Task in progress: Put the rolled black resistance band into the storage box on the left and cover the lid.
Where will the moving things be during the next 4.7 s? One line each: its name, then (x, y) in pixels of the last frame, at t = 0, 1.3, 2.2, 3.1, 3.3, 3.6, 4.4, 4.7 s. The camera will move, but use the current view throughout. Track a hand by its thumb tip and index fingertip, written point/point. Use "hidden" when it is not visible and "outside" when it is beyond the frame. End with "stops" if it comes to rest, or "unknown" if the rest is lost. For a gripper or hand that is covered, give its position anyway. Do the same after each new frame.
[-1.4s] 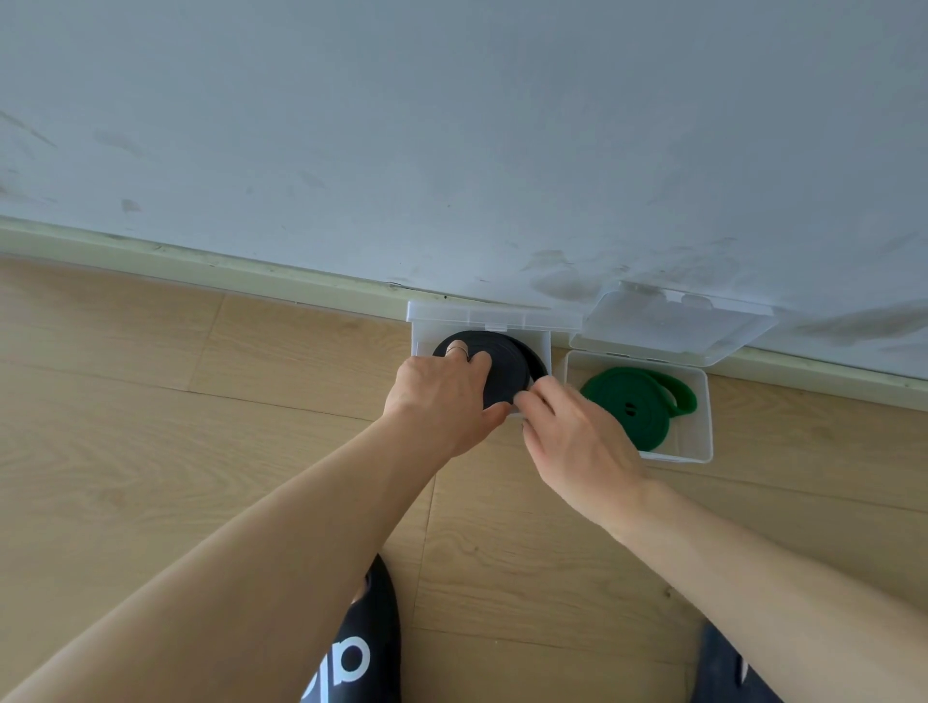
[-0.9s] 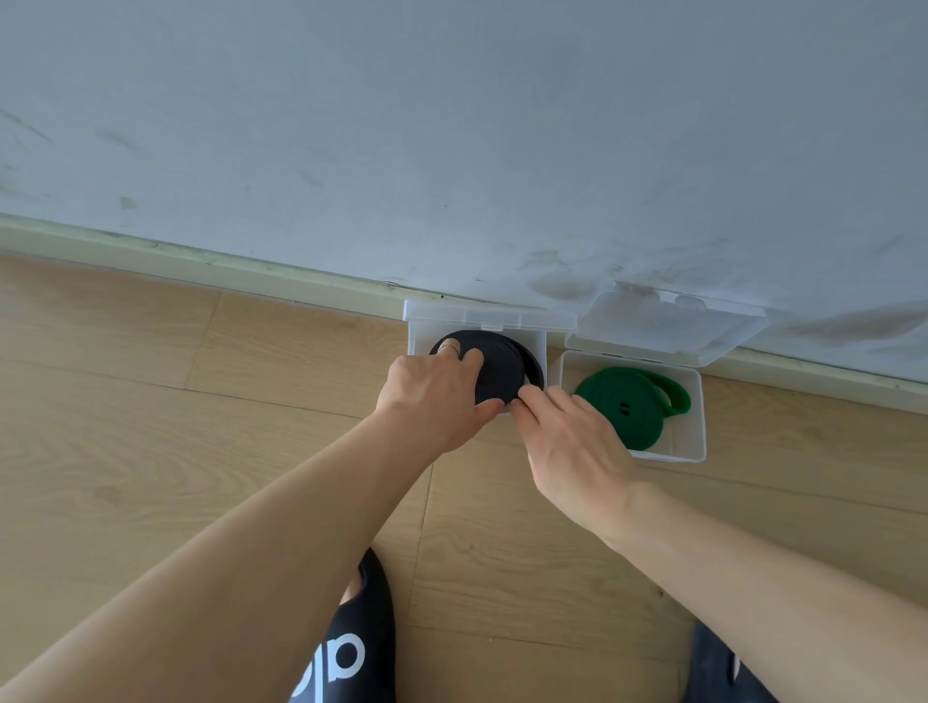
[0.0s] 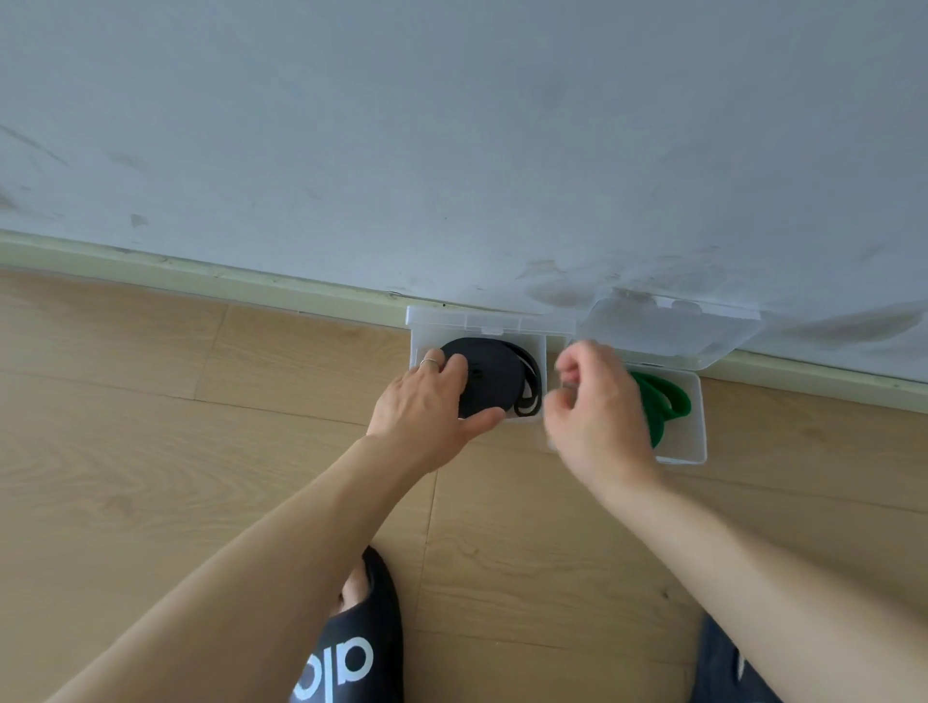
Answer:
rolled black resistance band: (483, 375) (461, 405) (462, 404) (463, 393) stops
clear plastic storage box with label: (477, 371) (459, 415) (462, 407) (464, 396) stops
left hand: (499, 402)/(457, 387) (436, 442)/(431, 360) (455, 417)/(433, 352) (456, 386)/(400, 333) (458, 383)/(401, 340) (455, 385)/(389, 328) (460, 380)/(404, 350) (456, 378)/(406, 352)
right hand: (566, 393)/(563, 375) (488, 443)/(478, 350) (476, 417)/(471, 372) (486, 380)/(520, 347) (488, 377)/(518, 349) (485, 378)/(526, 341) (482, 381)/(517, 356) (481, 381)/(521, 361)

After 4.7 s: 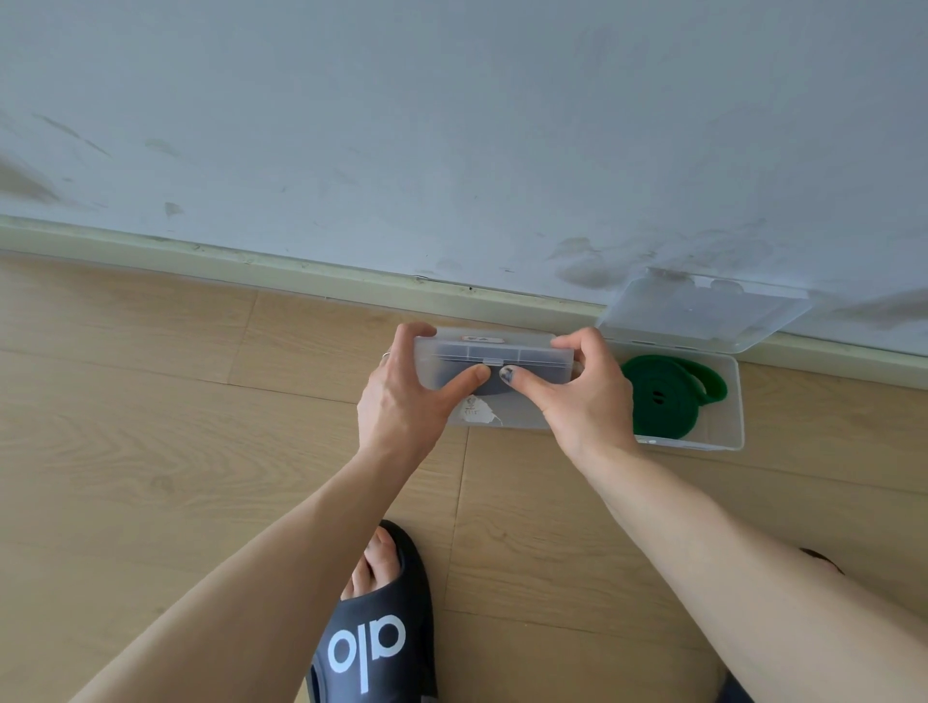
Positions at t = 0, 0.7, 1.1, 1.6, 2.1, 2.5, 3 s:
rolled black resistance band: (490, 374) (491, 369) (494, 368) (498, 375) (507, 352) stops
clear plastic storage box with label: (493, 377) (492, 376) (498, 372) (495, 373) (503, 347) stops
left hand: (486, 362)/(435, 335) (475, 377)/(442, 339) (490, 420)/(443, 330) (469, 418)/(447, 347) (455, 400)/(467, 354) (570, 392)/(562, 293) (648, 442)/(656, 378)
right hand: (511, 365)/(552, 344) (506, 357)/(548, 344) (507, 355)/(550, 343) (509, 434)/(550, 361) (587, 404)/(557, 389) (690, 339)/(679, 286) (697, 403)/(686, 367)

